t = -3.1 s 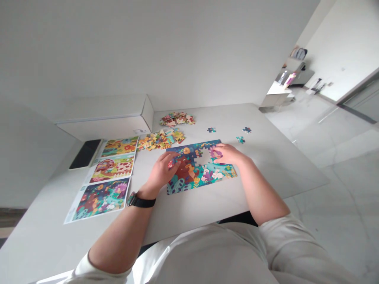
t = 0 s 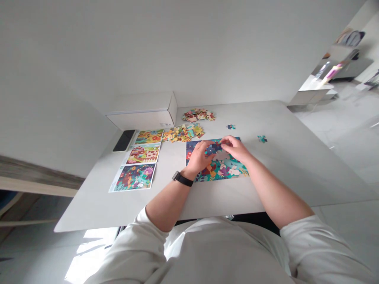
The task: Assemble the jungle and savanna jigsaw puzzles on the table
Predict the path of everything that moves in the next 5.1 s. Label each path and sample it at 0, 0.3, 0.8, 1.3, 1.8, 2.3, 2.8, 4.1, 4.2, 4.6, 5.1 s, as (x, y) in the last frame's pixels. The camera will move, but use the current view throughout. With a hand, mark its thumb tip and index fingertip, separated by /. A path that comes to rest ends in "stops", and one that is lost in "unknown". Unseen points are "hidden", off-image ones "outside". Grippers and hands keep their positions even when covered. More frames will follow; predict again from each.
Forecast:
teal puzzle piece: (262, 139) (262, 139) (262, 139) (262, 139) (262, 139) (262, 139) (262, 139) (262, 139) (259, 139) (244, 138) (221, 144)
left hand: (213, 154)/(214, 144) (214, 154)/(214, 145) (217, 161)/(214, 149) (213, 159)/(214, 153) (213, 159)/(214, 154) (214, 159)/(216, 153) (219, 165)/(218, 152) (213, 156)/(212, 150) (213, 156)/(212, 150) (212, 153)/(213, 147) (213, 150)/(212, 152)
right hand: (220, 146)/(221, 143) (222, 152)/(220, 148) (222, 157)/(218, 155) (221, 159)/(216, 157) (221, 158)/(217, 158) (222, 157)/(220, 159) (227, 155)/(223, 152) (259, 141)/(257, 135) unknown

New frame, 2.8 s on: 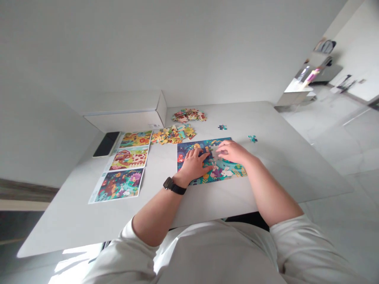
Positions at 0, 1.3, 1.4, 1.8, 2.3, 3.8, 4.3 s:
teal puzzle piece: (253, 139) (253, 139) (250, 139) (236, 139) (213, 146) (210, 149) (212, 155)
left hand: (212, 167)/(210, 154) (205, 158)/(204, 152) (205, 158)/(205, 152) (205, 155)/(205, 149) (205, 152)/(204, 154) (205, 151)/(205, 147) (205, 155)/(208, 148)
right hand: (219, 156)/(215, 154) (250, 141)/(248, 136) unknown

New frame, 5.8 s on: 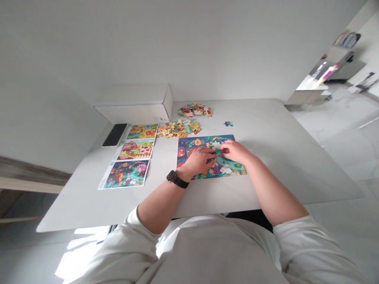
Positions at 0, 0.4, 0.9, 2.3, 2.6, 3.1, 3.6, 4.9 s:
blue and teal puzzle piece: (228, 124) (228, 124) (228, 124) (213, 144) (217, 142) (224, 140) (215, 143) (222, 143)
left hand: (215, 160)/(218, 159) (215, 161)/(218, 159) (216, 160)/(217, 157) (211, 144)/(207, 147) (208, 142)/(207, 146) (206, 142)/(205, 140) (212, 144)/(208, 146) (207, 142)/(207, 140)
right hand: (221, 155)/(219, 152) (221, 147)/(220, 145) (231, 128)/(230, 125) (214, 147)/(218, 144) (218, 143)/(220, 141) (224, 138)/(226, 137) (218, 141)/(217, 139) (220, 145)/(220, 137)

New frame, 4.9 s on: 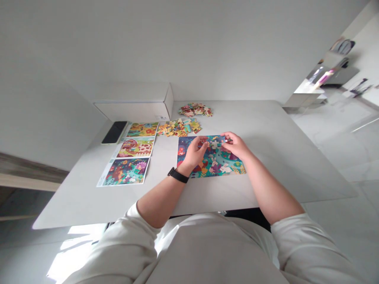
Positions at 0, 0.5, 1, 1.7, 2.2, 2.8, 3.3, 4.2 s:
left hand: (207, 142)/(207, 139) (211, 153)/(215, 148) (213, 156)/(215, 149) (214, 157)/(215, 149) (213, 157)/(215, 149) (213, 156)/(214, 149) (206, 165)/(205, 145) (185, 174)/(187, 155)
right hand: (220, 145)/(219, 137) (220, 147)/(214, 141) (219, 147)/(213, 142) (218, 148)/(213, 146) (217, 151)/(213, 147) (218, 150)/(209, 145) (217, 155)/(215, 146) (221, 166)/(219, 152)

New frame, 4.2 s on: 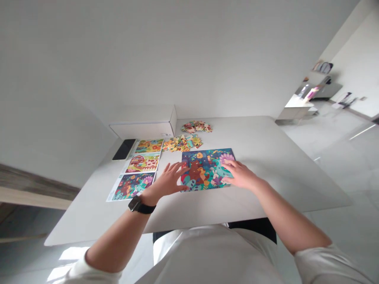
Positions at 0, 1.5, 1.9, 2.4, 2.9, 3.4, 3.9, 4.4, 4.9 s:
blue jungle jigsaw puzzle: (209, 169) (238, 128) (239, 127) stops
pile of yellow savanna puzzle pieces: (182, 143) (182, 143) (182, 143) (182, 143) (175, 146) (196, 146) stops
left hand: (189, 187)/(191, 168) (227, 139)/(227, 135) (227, 137)/(228, 134) (186, 145)/(187, 139) (172, 154)/(175, 142) (191, 154)/(191, 140) (189, 151)/(185, 140) (190, 153)/(187, 143) (191, 153)/(190, 146)
right hand: (222, 179)/(220, 165) (251, 138)/(249, 136) (251, 137)/(249, 134) (209, 145)/(207, 139) (180, 155)/(177, 140) (202, 152)/(199, 143) (211, 151)/(208, 143) (215, 151)/(213, 145) (215, 147)/(212, 146)

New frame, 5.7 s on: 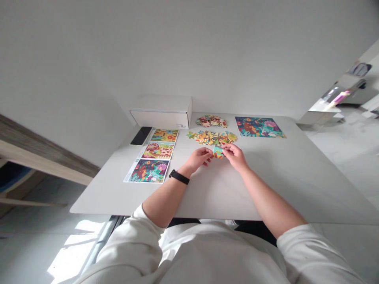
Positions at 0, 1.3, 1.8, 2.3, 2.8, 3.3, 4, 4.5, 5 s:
green and orange corner puzzle piece: (218, 151) (197, 176) stops
left hand: (215, 153)/(212, 155) (195, 173)/(194, 170) (194, 174)/(193, 169) (195, 159)/(193, 159) (207, 161)/(207, 159) (202, 155)/(203, 155) stops
right hand: (221, 150)/(222, 149) (204, 181)/(198, 180) (203, 183)/(198, 182) (208, 170)/(203, 169) (218, 162)/(215, 160) (220, 159)/(216, 157) (240, 148)/(238, 144) (231, 143)/(229, 139) (227, 144)/(224, 138)

